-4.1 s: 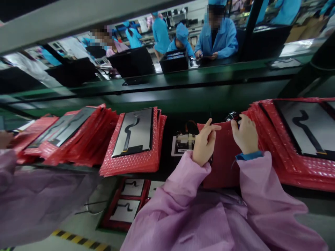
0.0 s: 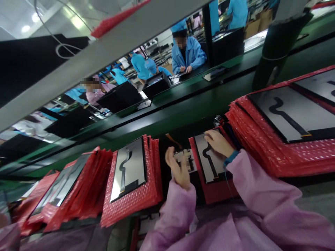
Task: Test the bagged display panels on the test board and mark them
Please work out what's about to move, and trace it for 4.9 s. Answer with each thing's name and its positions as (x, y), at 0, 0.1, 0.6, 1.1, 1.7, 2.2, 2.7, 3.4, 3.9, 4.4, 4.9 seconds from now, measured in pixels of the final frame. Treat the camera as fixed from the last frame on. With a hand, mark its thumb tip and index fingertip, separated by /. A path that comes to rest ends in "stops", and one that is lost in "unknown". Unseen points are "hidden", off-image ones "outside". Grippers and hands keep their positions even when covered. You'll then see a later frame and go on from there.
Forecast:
display panel with red bubble bag: (211, 156) (211, 155) (211, 157) (204, 151) outside outside (123, 20) hidden hidden hidden hidden
white paper record form: (183, 163) (183, 163) (183, 163) (183, 163) (183, 163) (183, 163) (183, 163) (188, 160) (191, 159) (193, 157) (182, 152)
test circuit board with ribbon cable: (184, 161) (184, 161) (184, 161) (184, 161) (184, 161) (184, 161) (184, 161) (183, 161) (176, 161) (166, 161) (166, 161)
left hand: (183, 158)/(181, 146) (203, 170)/(197, 156) (212, 183)/(200, 164) (196, 172)/(189, 169) outside outside unknown
right hand: (204, 135)/(202, 136) (205, 134)/(204, 132) (197, 130)/(202, 129) (226, 115)/(224, 112) (213, 133)/(210, 127) (203, 140)/(201, 141) (203, 145)/(201, 144) (194, 151)/(193, 147) (197, 146)/(197, 149) (198, 141)/(203, 144) (185, 169)/(181, 147)

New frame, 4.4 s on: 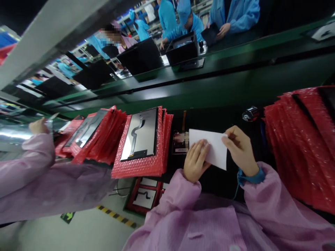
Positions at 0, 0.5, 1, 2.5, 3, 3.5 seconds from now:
white paper record form: (208, 148) (196, 138) (200, 140) (214, 159) (228, 146) (229, 150)
left hand: (208, 158)/(207, 145) (196, 137)/(193, 135) (183, 143)/(189, 143) (175, 130)/(183, 134) (201, 171)/(200, 159) (219, 167)/(219, 152)
right hand: (224, 135)/(229, 139) (196, 157)/(199, 133) (207, 151)/(203, 131) (229, 158)/(226, 149) (217, 174)/(232, 157) (211, 200)/(208, 187)

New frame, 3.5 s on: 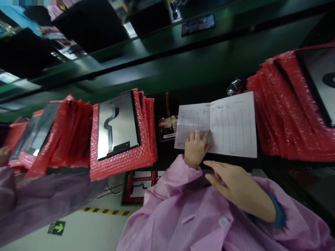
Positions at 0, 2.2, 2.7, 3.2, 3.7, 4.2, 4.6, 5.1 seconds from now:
white paper record form: (217, 127) (211, 137) (211, 137) (211, 137) (211, 137) (211, 137) (211, 137) (215, 132)
white pen: hidden hidden hidden (259, 134) (218, 163) (223, 163) (256, 157) (236, 157)
left hand: (210, 144)/(208, 130) (214, 145)/(211, 133) (215, 145)/(212, 133) (213, 158)/(213, 149) (208, 163)/(224, 163) (217, 168)/(228, 160) (186, 152)/(188, 147) (186, 157)/(185, 150)

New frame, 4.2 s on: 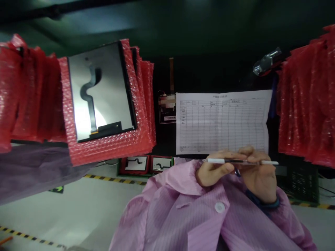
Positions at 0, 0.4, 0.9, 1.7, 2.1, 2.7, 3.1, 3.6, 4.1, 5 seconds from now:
white pen: (241, 162) (283, 159) (258, 157) (209, 134) (208, 135) (208, 135) (208, 136) (208, 136) stops
left hand: (233, 167)/(246, 158) (193, 140)/(195, 135) (189, 145)/(190, 137) stops
right hand: (270, 166)/(251, 162) outside/(299, 157) (280, 124)/(270, 125) (190, 127)/(192, 127) (188, 129)/(195, 135) stops

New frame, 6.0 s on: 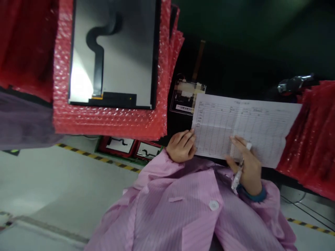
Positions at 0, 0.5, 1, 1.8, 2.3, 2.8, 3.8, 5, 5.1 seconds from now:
white paper record form: (242, 130) (244, 146) (251, 131) (239, 142) (236, 139) (234, 138) (234, 138) (234, 130) (233, 129)
white pen: (241, 167) (243, 183) (265, 192) (321, 141) (317, 131) hidden hidden hidden hidden
left hand: (193, 143)/(198, 136) (183, 129)/(188, 123) (234, 131)/(223, 123) (214, 152)/(225, 130) (215, 143)/(222, 126) (210, 139)/(219, 133) (214, 139)/(221, 133) (197, 112)/(182, 82) (195, 113)/(184, 79)
right hand: (226, 154)/(229, 139) (237, 166)/(233, 161) (251, 171)/(274, 167) (317, 137)/(312, 125) (299, 133)/(323, 109) unknown

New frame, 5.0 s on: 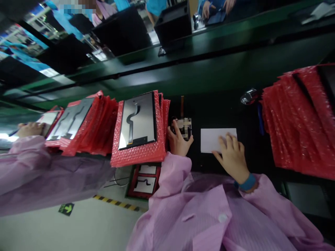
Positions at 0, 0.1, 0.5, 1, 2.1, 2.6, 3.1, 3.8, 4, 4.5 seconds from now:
white paper record form: (218, 140) (217, 140) (214, 139) (215, 142) (209, 137) (195, 134) (201, 134) (207, 138) stops
test circuit board with ribbon cable: (182, 129) (183, 130) (183, 130) (182, 129) (183, 130) (183, 130) (189, 132) (202, 134) stops
left hand: (190, 136)/(173, 121) (189, 137)/(173, 119) (189, 138)/(174, 120) (201, 148)/(201, 141) (187, 140)/(171, 121) (186, 138)/(169, 130) (191, 142)/(178, 132) (290, 154)/(290, 147) outside/(327, 140) outside/(332, 142)
right hand: (215, 149)/(220, 137) (212, 148)/(218, 136) (205, 151)/(214, 135) (211, 151)/(216, 144) (206, 149)/(207, 137) (197, 152)/(201, 139) (199, 156)/(204, 141) outside outside outside

